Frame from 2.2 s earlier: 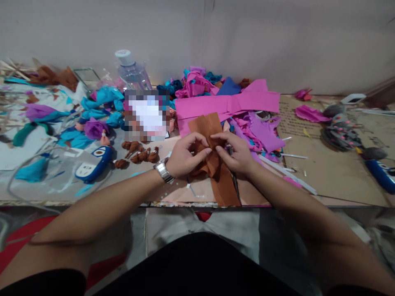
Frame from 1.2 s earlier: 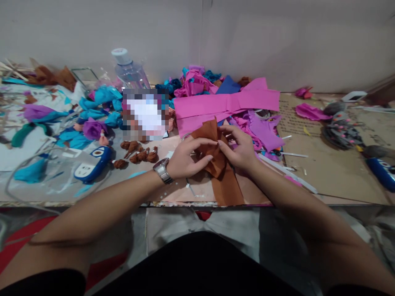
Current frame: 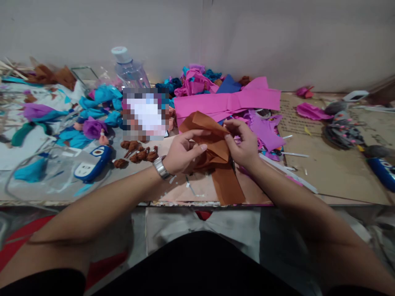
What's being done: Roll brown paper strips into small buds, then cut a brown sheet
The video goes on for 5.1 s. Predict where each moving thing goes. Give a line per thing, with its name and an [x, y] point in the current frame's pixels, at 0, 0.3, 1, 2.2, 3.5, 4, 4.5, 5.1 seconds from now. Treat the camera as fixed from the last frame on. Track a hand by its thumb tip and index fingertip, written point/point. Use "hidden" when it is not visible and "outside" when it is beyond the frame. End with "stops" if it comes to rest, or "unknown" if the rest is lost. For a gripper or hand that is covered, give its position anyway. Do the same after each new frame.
brown crepe paper sheet: [216, 153] [216, 152] [216, 151] [218, 142] [214, 163] [216, 165] [217, 169] [210, 172]
left hand: [209, 146]/[209, 135] [204, 141]/[206, 135] [200, 138]/[202, 132] [207, 144]/[203, 121] [210, 154]/[208, 123] [206, 154]/[205, 141] [203, 155]/[209, 134] [200, 151]/[205, 130]
right hand: [227, 134]/[224, 126] [229, 128]/[228, 130] [227, 135]/[223, 132] [233, 124]/[239, 127] [219, 137]/[225, 120] [228, 132]/[232, 119] [231, 135]/[232, 129] [224, 140]/[227, 130]

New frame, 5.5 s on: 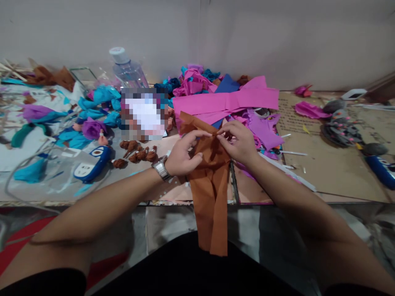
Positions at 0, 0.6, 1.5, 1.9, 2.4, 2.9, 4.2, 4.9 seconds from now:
brown crepe paper sheet: [210, 173] [211, 174] [214, 169] [214, 173] [213, 163] [211, 159] [212, 144] [208, 141]
left hand: [200, 156]/[210, 137] [200, 156]/[211, 145] [192, 143]/[198, 131] [199, 139]/[198, 125] [199, 139]/[194, 117] [197, 136]/[192, 115] [198, 139]/[197, 121] [194, 132]/[189, 115]
right hand: [218, 137]/[218, 135] [222, 134]/[224, 134] [229, 126]/[234, 117] [226, 140]/[219, 120] [226, 138]/[224, 112] [225, 138]/[221, 119] [227, 134]/[228, 111] [226, 125]/[233, 111]

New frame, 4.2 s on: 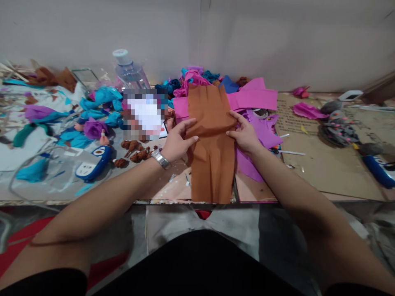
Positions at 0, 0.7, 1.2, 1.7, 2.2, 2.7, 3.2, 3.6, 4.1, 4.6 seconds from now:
brown crepe paper sheet: [212, 144] [208, 141] [207, 138] [211, 135] [211, 130] [210, 128] [211, 124] [207, 119] [207, 114] [209, 109]
left hand: [199, 139]/[197, 121] [195, 132]/[189, 116] [196, 129]/[185, 114] [201, 136]/[189, 113] [198, 131]/[185, 112] [197, 130]/[186, 113] [199, 134]/[188, 116] [193, 127]/[184, 114] [191, 126]/[182, 112] [195, 128]/[187, 118]
right hand: [226, 134]/[228, 111] [226, 126]/[233, 111] [222, 129]/[231, 109] [233, 118]/[239, 105] [226, 126]/[237, 105] [227, 124]/[235, 107] [228, 122]/[235, 108] [225, 127]/[231, 110] [223, 130]/[226, 113] [227, 125]/[227, 119]

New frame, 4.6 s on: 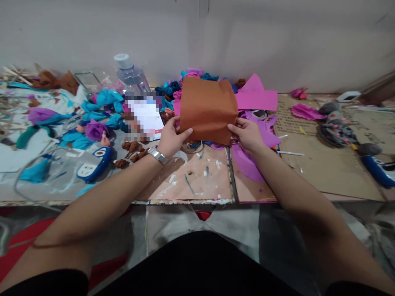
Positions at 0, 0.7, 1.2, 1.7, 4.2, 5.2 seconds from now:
brown crepe paper sheet: [208, 111] [203, 104] [205, 107] [205, 110] [200, 102] [198, 102]
left hand: [194, 130]/[187, 119] [196, 130]/[194, 130] [195, 133]/[188, 141] [197, 135]/[194, 138] [194, 133]/[192, 123] [195, 140]/[193, 119]
right hand: [226, 126]/[226, 120] [232, 118]/[235, 129] [231, 123]/[234, 133] [229, 126]/[235, 133] unknown

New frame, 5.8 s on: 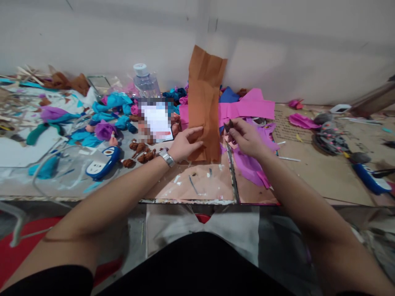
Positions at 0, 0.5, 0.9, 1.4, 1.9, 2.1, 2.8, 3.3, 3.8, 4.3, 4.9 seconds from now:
brown crepe paper sheet: [204, 105] [207, 103] [207, 101] [206, 96] stops
small pink-handled scissors: [227, 136] [221, 141] [222, 146] [218, 150] [217, 154] [216, 155] [207, 164] [212, 165] [212, 164] [211, 164] [215, 159]
left hand: [204, 143]/[203, 128] [204, 144]/[204, 128] [206, 145]/[204, 128] [204, 141]/[198, 119] stops
right hand: [229, 131]/[224, 128] [222, 143]/[218, 141] [220, 141]/[215, 150] [216, 144]/[212, 150] [216, 146]/[210, 156] [212, 153]/[209, 158] [208, 177]/[203, 173] [206, 168]/[204, 170] [207, 166]/[204, 171] [207, 168]/[202, 172] [211, 155]/[211, 165]

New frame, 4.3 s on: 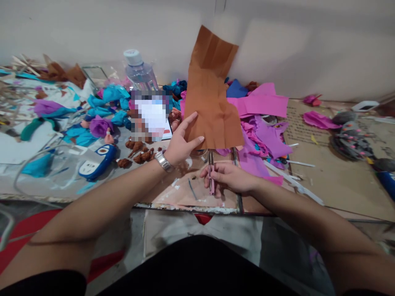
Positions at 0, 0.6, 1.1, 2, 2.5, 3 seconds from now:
small pink-handled scissors: [212, 171] [217, 165] stops
right hand: [208, 173]/[202, 177] [213, 158]/[213, 169] stops

